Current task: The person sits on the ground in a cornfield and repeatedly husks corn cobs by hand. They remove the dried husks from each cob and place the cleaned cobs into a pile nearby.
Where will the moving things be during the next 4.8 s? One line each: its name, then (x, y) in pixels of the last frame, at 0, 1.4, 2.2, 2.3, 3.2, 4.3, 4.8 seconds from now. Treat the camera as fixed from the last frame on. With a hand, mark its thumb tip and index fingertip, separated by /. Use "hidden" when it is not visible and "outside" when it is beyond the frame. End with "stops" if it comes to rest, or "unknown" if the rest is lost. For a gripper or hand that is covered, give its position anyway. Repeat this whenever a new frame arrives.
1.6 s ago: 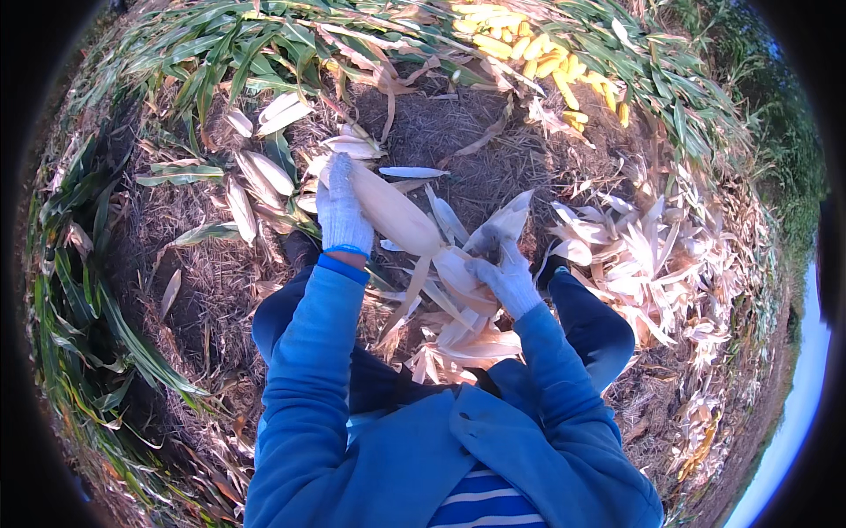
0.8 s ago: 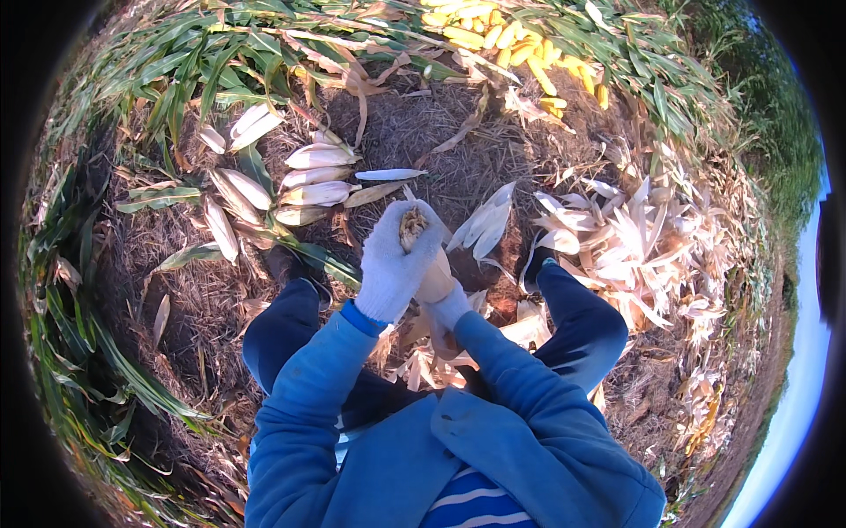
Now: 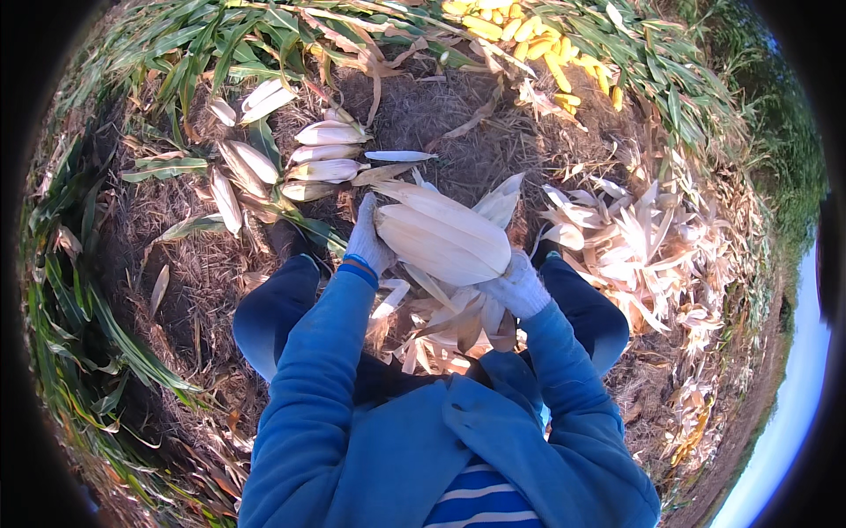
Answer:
ear of corn: (443, 238) (438, 211) (435, 217) (426, 219) (402, 192) (409, 190) (433, 183)
left hand: (374, 197)/(395, 201) (463, 197)/(450, 176) (426, 164)/(438, 168) (411, 154)/(425, 161) (361, 133)/(386, 131) (360, 132)/(408, 138) (406, 151)/(408, 142)
right hand: (469, 277)/(467, 253) (460, 187)/(467, 154) (454, 171)/(450, 165) (447, 191)/(444, 183) (419, 176)/(425, 146) (430, 250)/(442, 196) (408, 232)/(446, 189)

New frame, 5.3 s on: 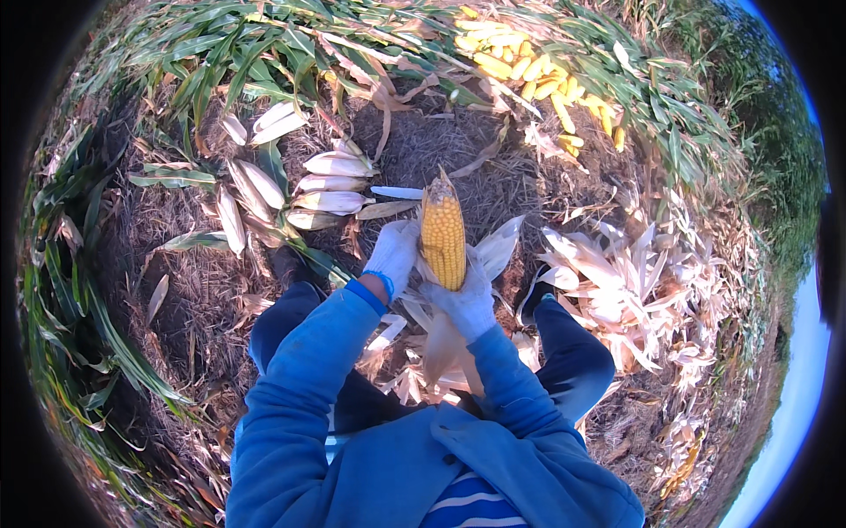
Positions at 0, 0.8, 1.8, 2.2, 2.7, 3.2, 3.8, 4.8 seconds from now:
ear of corn: (443, 235) (439, 248) (459, 239) (512, 244) (525, 218) (440, 278) (444, 317) (453, 313)
bunch of dried corn husks: hidden hidden hidden (439, 294) (399, 237) (414, 182) (461, 184) (491, 192)
left hand: (417, 222)/(429, 231) (417, 211)/(421, 215) (422, 213)/(430, 217) (441, 271)/(429, 268) (464, 260)/(458, 236) (433, 230)/(446, 236) (477, 294)/(454, 267) (484, 293)/(470, 264)
right hand: (426, 282)/(454, 244) (424, 300)/(446, 261) (469, 225)/(455, 221) (547, 214)/(532, 216) (561, 197)/(552, 194) (447, 305)/(463, 272) (438, 254)/(457, 218) (483, 223)/(494, 196)

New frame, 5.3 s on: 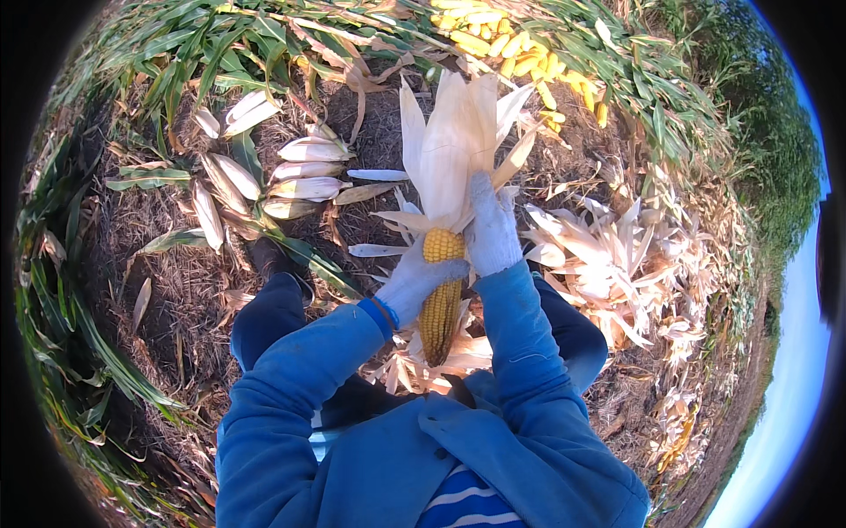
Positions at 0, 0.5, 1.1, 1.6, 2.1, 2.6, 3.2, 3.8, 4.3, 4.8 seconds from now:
bunch of dried corn husks: (456, 148) (438, 267) (446, 342) (466, 327) (451, 328) (515, 329) (450, 333) (490, 327) (453, 339) (462, 323)
right hand: (476, 175)/(468, 163) (446, 278)/(449, 247) (442, 366)/(433, 292) (446, 310)/(443, 293) (418, 313)/(405, 295) (544, 253)/(547, 265) (439, 345)/(444, 322) (465, 309)/(462, 287) (443, 356)/(443, 334) (417, 340)/(416, 308)

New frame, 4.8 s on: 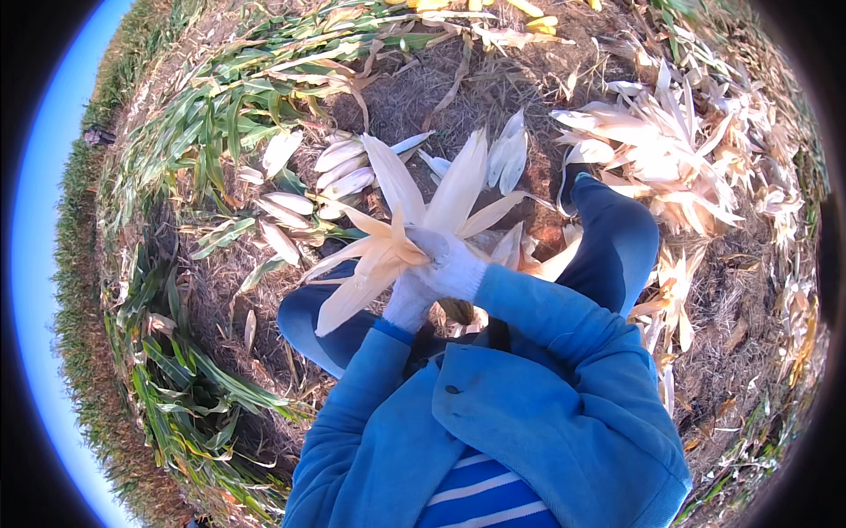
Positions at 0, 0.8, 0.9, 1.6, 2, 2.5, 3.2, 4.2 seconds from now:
ear of corn: hidden (406, 255) (430, 264) (437, 235) (390, 230) (378, 216) (365, 194) (463, 224)
bunch of dried corn husks: (412, 224) (403, 181) (428, 158) (471, 113) (488, 170) (528, 216) stops
right hand: (406, 260)/(391, 231) (436, 237)/(444, 211) (416, 235)/(420, 216) (445, 134)/(425, 158) (500, 206)/(522, 174) (410, 254)/(407, 242) (451, 227)/(460, 200) (451, 210)/(452, 224)

